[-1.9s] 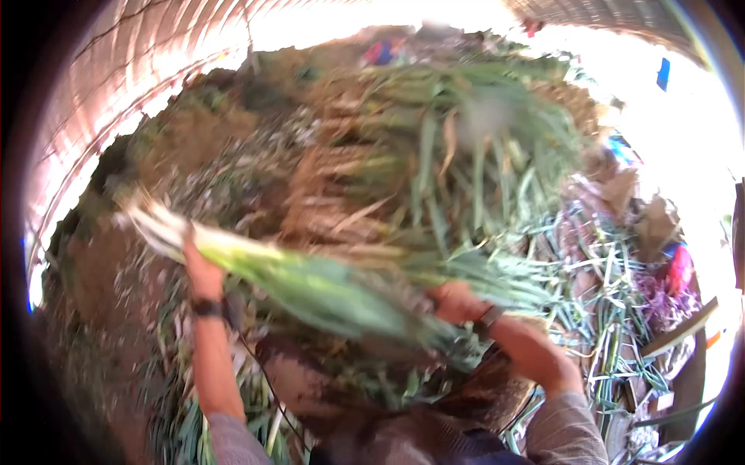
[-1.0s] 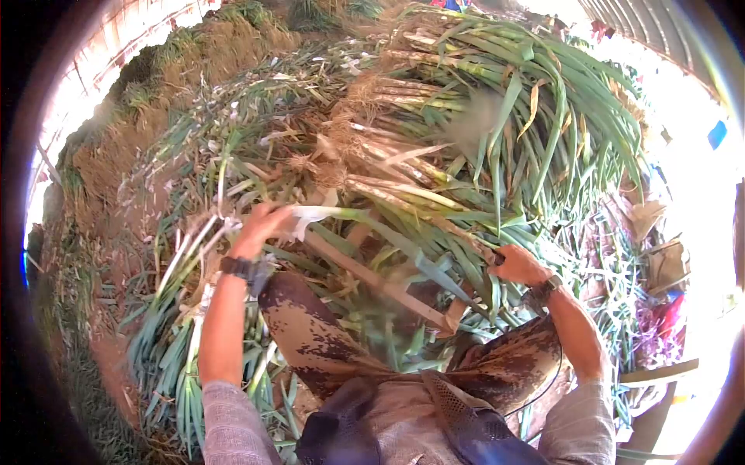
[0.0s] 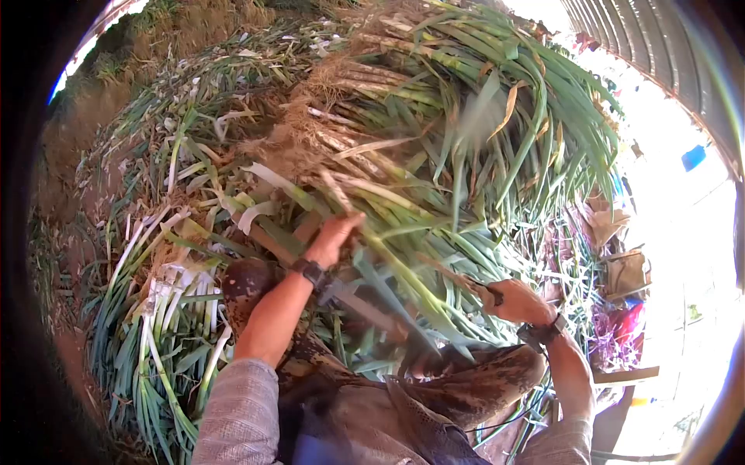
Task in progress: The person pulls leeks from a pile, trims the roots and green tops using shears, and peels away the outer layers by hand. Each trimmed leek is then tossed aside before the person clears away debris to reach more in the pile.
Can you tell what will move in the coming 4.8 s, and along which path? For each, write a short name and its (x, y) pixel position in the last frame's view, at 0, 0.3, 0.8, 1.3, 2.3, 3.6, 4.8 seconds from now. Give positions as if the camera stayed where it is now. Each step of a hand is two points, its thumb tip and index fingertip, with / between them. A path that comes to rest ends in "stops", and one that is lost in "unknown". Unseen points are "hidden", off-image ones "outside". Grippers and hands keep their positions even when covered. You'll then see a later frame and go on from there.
metal trimming shears: (463, 281) (448, 294) (432, 290) (411, 270) (409, 272) (416, 240) (467, 279)
leek: (393, 263) (380, 260) (366, 254) (369, 255) (358, 245) (342, 239) (353, 250)
leek: hidden hidden hidden hidden (389, 200) (389, 200) (383, 246)
left hand: (359, 208)/(358, 214) (345, 215)/(342, 220) (347, 220)/(344, 222) (336, 214)/(346, 219) (336, 219)/(341, 217) (325, 217)/(323, 218) (365, 240)/(376, 230)
right hand: (483, 295)/(491, 297) (463, 299)/(468, 294) (445, 292)/(449, 284) (432, 276)/(438, 272) (428, 282)/(430, 270) (419, 246)/(429, 247) (482, 293)/(495, 296)

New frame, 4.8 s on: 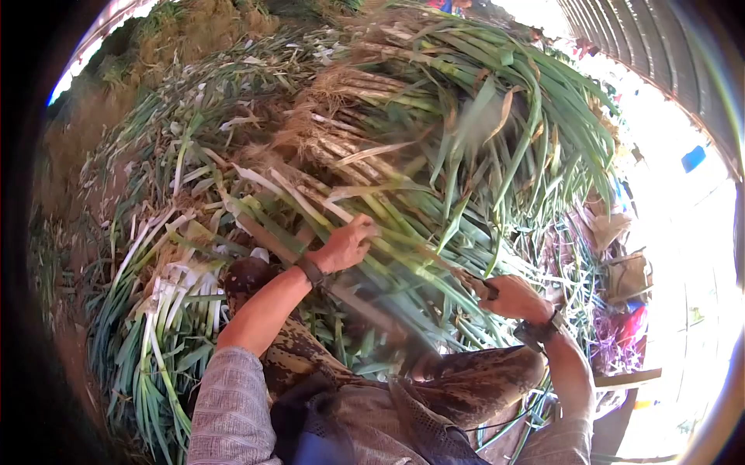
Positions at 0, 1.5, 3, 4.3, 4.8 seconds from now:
metal trimming shears: (466, 278) (444, 253) (361, 239) (397, 264) (380, 255)
bunch of peeled leeks: hidden (358, 256) (349, 260) (362, 273) (359, 275)
left hand: (366, 241)/(377, 231) (347, 217)/(350, 220) (304, 226)/(333, 219) (334, 244)/(336, 241) (342, 253)/(349, 250)
right hand: (480, 291)/(493, 294) (456, 262)/(469, 261) (379, 247)/(383, 242) (418, 277)/(421, 273) (402, 266)/(404, 258)

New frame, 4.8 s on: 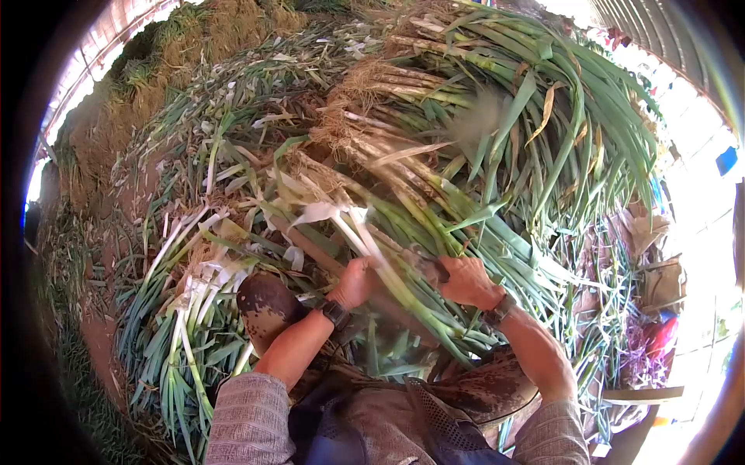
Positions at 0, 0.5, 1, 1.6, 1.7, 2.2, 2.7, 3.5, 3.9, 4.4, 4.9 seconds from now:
metal trimming shears: (416, 262) (415, 256) (403, 257) (414, 261) (416, 262) (413, 249) (425, 239) (427, 247) (439, 259) (455, 279) (479, 253)
bunch of peeled leeks: (393, 281) (394, 279) (395, 278) (364, 261) (355, 251) (359, 233) (379, 251) (399, 258) (387, 246) (140, 122) hidden
left hand: (377, 258)/(384, 255) (375, 260)/(382, 259) (383, 256)/(393, 254) (339, 220)/(343, 219) (324, 204)/(329, 203) (333, 187)/(332, 190) (370, 217)/(374, 212) (391, 218)/(395, 216) (356, 182)/(358, 180) (112, 34)/(111, 52) (221, 206)/(213, 210)
right hand: (438, 275)/(440, 266) (431, 264)/(437, 259) (418, 263)/(425, 258) (425, 267)/(433, 266) (427, 268)/(434, 266) (428, 260)/(435, 258) (438, 252)/(440, 242) (444, 263)/(448, 246) (457, 277)/(455, 262) (471, 288)/(478, 287) (489, 271)/(497, 272)

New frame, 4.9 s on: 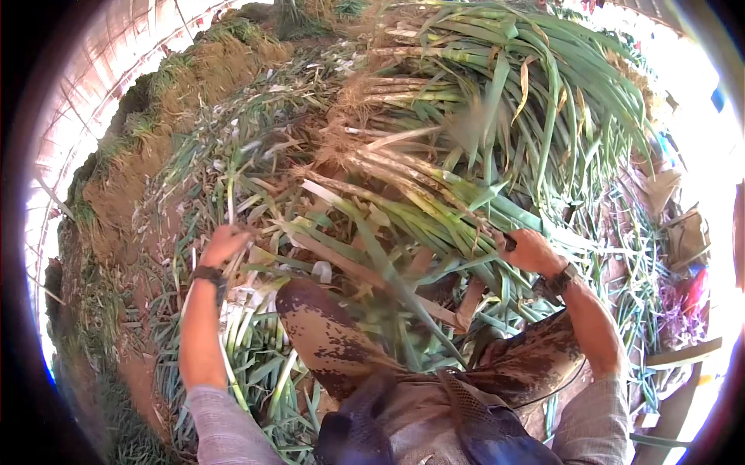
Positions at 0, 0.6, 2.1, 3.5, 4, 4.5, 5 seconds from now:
metal trimming shears: (489, 232) (489, 242) (433, 236) (417, 254) (398, 251) (461, 241) (451, 238)
leek: hidden (430, 189) (380, 221) (342, 246) (360, 256) (367, 255) (367, 255)
leek: hidden hidden hidden (391, 215) (391, 215) (406, 219) (416, 229)
left hand: (245, 230)/(238, 235) (412, 180)/(405, 182) (385, 217)/(402, 221) (363, 245)/(374, 248) (375, 256)/(372, 260) (400, 219)/(404, 221) (404, 220)/(407, 218)
right hand: (501, 248)/(510, 248) (500, 251)/(510, 252) (439, 233)/(449, 235) (431, 255)/(442, 252) (414, 253)/(425, 248) (477, 248)/(484, 243) (461, 239)/(472, 240)

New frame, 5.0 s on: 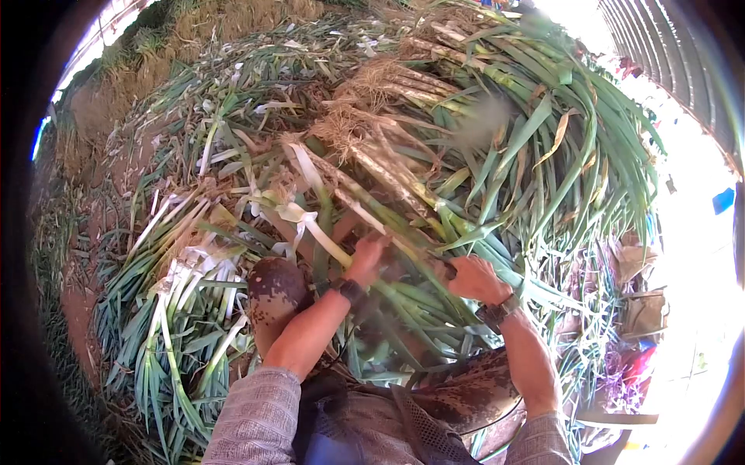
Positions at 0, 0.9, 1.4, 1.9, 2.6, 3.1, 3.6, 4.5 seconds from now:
metal trimming shears: (433, 264) (409, 264) (434, 258) (453, 260) (451, 276) (433, 254) (443, 269) (408, 225)
leek: (402, 245) (358, 251) (364, 263) stops
thick leek: hidden (401, 227) (401, 227) (408, 230) (385, 227) (384, 220) (380, 226) (373, 223)
left hand: (388, 229)/(391, 227) (329, 224)/(336, 227) (355, 192)/(353, 188) (380, 186)/(383, 188) (366, 196)/(370, 195) (370, 202)/(383, 203) (359, 203)/(357, 195) (342, 185)/(363, 180)
right hand: (444, 268)/(453, 271) (421, 271)/(429, 265) (444, 271)/(452, 266) (464, 269)/(470, 272) (464, 284)/(472, 285) (444, 263)/(450, 260) (448, 288)/(457, 278) (419, 232)/(416, 218)

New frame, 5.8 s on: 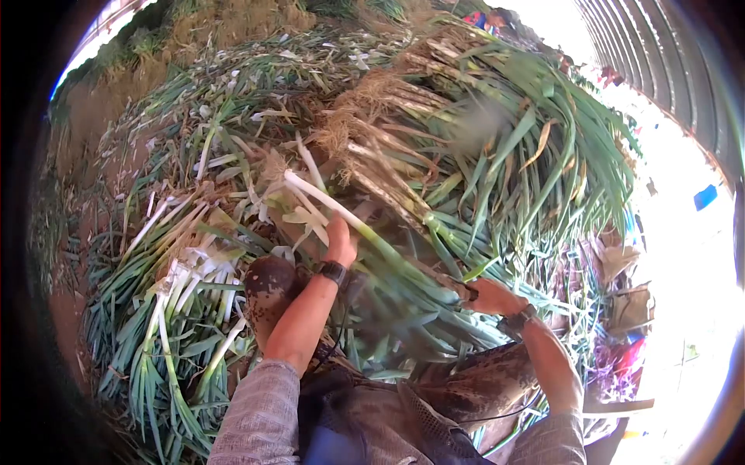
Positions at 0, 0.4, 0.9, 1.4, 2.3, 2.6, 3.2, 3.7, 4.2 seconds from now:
metal trimming shears: (451, 285) (459, 270) (467, 270) (467, 277) (432, 243) (415, 228) (416, 219) (447, 279) (460, 281)
thick leek: (372, 238) (409, 247) stops
leek: (407, 217) (407, 217) (410, 223) (390, 223) (399, 219) (394, 213) (392, 204) (368, 219) (370, 229)
left hand: (334, 202)/(349, 208) (385, 213)/(386, 209) (394, 194)/(393, 192) (350, 174)/(360, 175) (355, 180)/(376, 177) (370, 184)/(379, 179) (388, 194)/(399, 192) (324, 181)/(341, 181) (331, 188)/(349, 190)
right hand: (462, 299)/(468, 295) (469, 280)/(475, 279) (475, 284)/(479, 281) (473, 280)/(480, 284) (440, 246)/(436, 235) (427, 234)/(423, 222) (426, 228)/(429, 223) (457, 280)/(463, 280) (471, 282)/(480, 282)

